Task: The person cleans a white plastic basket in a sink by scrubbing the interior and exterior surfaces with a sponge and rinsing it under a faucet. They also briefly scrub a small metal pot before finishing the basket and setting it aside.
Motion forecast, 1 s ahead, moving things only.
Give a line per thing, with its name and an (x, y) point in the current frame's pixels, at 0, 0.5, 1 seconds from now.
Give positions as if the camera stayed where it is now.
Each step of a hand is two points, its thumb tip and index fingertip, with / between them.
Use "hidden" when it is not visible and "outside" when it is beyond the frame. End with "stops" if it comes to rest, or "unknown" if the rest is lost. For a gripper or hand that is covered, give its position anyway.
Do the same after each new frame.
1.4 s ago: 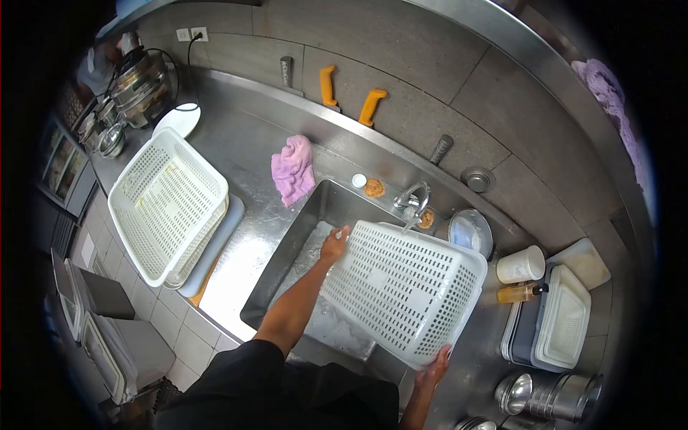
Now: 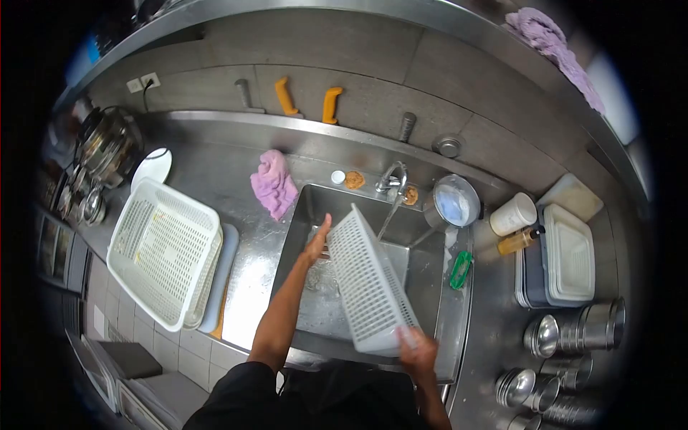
white perforated plastic basket: (371, 282) (372, 280) (349, 273)
left hand: (321, 216)/(334, 229) (304, 239)/(313, 225) (277, 272)/(259, 240)
right hand: (398, 335)/(400, 332) (380, 373)/(375, 359) (359, 321)/(367, 317)

